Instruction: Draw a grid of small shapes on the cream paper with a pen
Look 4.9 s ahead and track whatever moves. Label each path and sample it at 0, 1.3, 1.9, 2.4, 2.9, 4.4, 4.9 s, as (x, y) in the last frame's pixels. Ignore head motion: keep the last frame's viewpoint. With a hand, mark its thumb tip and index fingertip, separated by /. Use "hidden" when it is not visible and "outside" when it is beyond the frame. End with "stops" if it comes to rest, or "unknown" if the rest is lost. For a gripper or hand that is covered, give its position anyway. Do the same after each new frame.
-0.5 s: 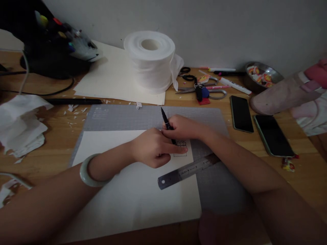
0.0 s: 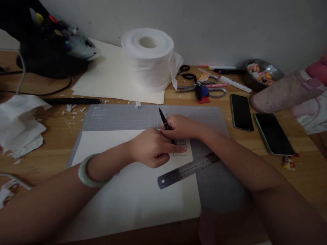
black pen: (167, 126) (166, 125) (171, 122) (212, 124) (214, 125) (216, 127) (221, 187)
left hand: (167, 151)/(186, 152) (165, 151)/(186, 151) (165, 150)/(185, 152) (178, 150)/(187, 151) (182, 150)/(188, 150) stops
right hand: (159, 133)/(171, 135) (158, 133)/(170, 134) (162, 125)/(172, 127) (200, 116)/(201, 127) (208, 116)/(206, 126) (212, 118)/(201, 132) (193, 170)/(206, 181)

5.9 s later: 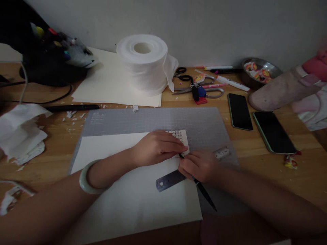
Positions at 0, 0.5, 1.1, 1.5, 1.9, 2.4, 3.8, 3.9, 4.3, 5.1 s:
black pen: (198, 184) (203, 175) (208, 141) (207, 142) (202, 126) (183, 123) (182, 125) (181, 125) (184, 124) (191, 116)
right hand: (186, 159)/(191, 173) (190, 158)/(195, 169) (188, 139)/(197, 145) (190, 143)/(197, 146) (187, 127)/(194, 130) (173, 128)/(179, 132) (174, 132)/(180, 134) (174, 132)/(180, 134) (175, 128)/(181, 131) (181, 113)/(187, 120)

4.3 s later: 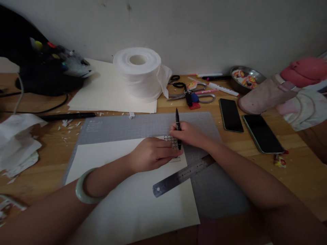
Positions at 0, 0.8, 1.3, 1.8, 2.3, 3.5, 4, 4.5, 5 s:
black pen: (178, 129) (185, 121) (185, 121) (185, 121) (185, 120) (179, 127) (177, 130) stops
left hand: (175, 155)/(182, 153) (175, 156)/(182, 154) (175, 158)/(182, 156) (176, 157)/(182, 155) (175, 156)/(183, 158) (170, 151)/(184, 155) stops
right hand: (170, 133)/(176, 135) (175, 118)/(181, 125) (175, 118)/(180, 125) (175, 117)/(180, 125) (175, 118)/(181, 126) (170, 132)/(176, 135) (167, 137)/(175, 140) stops

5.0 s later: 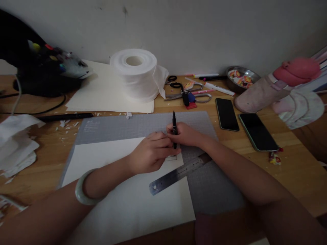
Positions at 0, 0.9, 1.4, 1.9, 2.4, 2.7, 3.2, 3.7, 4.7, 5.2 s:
black pen: (175, 130) (202, 146) (202, 148) (201, 149) (198, 176) (193, 176) (195, 177) (196, 175) (205, 171) (205, 170)
left hand: (167, 151)/(181, 153) (167, 151)/(181, 153) (166, 151)/(181, 153) (167, 151)/(182, 153) (167, 151)/(181, 153) (166, 151)/(181, 153) (166, 151)/(181, 153) (167, 151)/(181, 152) (166, 153)/(171, 154) (167, 154)/(172, 156)
right hand: (165, 137)/(172, 139) (186, 144)/(189, 148) (185, 146)/(188, 152) (185, 148)/(188, 153) (183, 165)/(184, 170) (180, 165)/(181, 170) (182, 165)/(183, 172) (183, 164)/(185, 170) (186, 164)/(189, 171) (185, 164)/(189, 171)

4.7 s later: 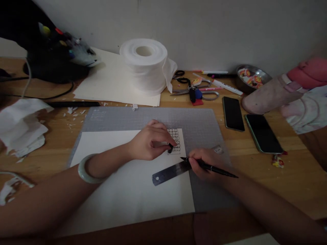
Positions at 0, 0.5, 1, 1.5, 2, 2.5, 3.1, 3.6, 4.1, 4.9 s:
black pen: (208, 167) (208, 166) (208, 166) (208, 166) (209, 167) (208, 166) (209, 165) (208, 165) (211, 148) (194, 142)
left hand: (171, 147)/(176, 148) (171, 148)/(176, 150) (166, 148)/(175, 157) (169, 149)/(175, 156) (170, 148)/(173, 153) (170, 149)/(174, 155) (169, 149)/(175, 154) (171, 151)/(175, 156) stops
right hand: (190, 159)/(192, 166) (189, 159)/(192, 166) (189, 159)/(191, 166) (189, 159)/(192, 165) (190, 160)/(191, 165) (189, 159)/(191, 164) (189, 159)/(191, 163) (189, 158)/(191, 163) (192, 144)/(194, 149) (179, 141)/(182, 146)

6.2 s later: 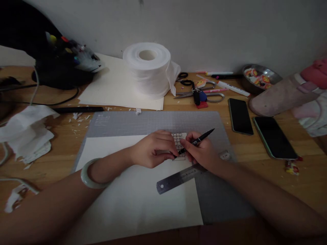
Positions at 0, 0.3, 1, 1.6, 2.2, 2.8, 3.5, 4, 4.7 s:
black pen: (196, 142) (196, 141) (196, 142) (195, 140) (193, 139) (193, 140) (197, 145) (201, 191) (191, 183)
right hand: (180, 140)/(187, 147) (181, 140)/(187, 146) (182, 139)/(185, 146) (182, 138)/(188, 139) (181, 138)/(189, 140) (181, 139)/(188, 141) (184, 145)/(190, 147) (183, 178)/(199, 189) (179, 173)/(181, 180)

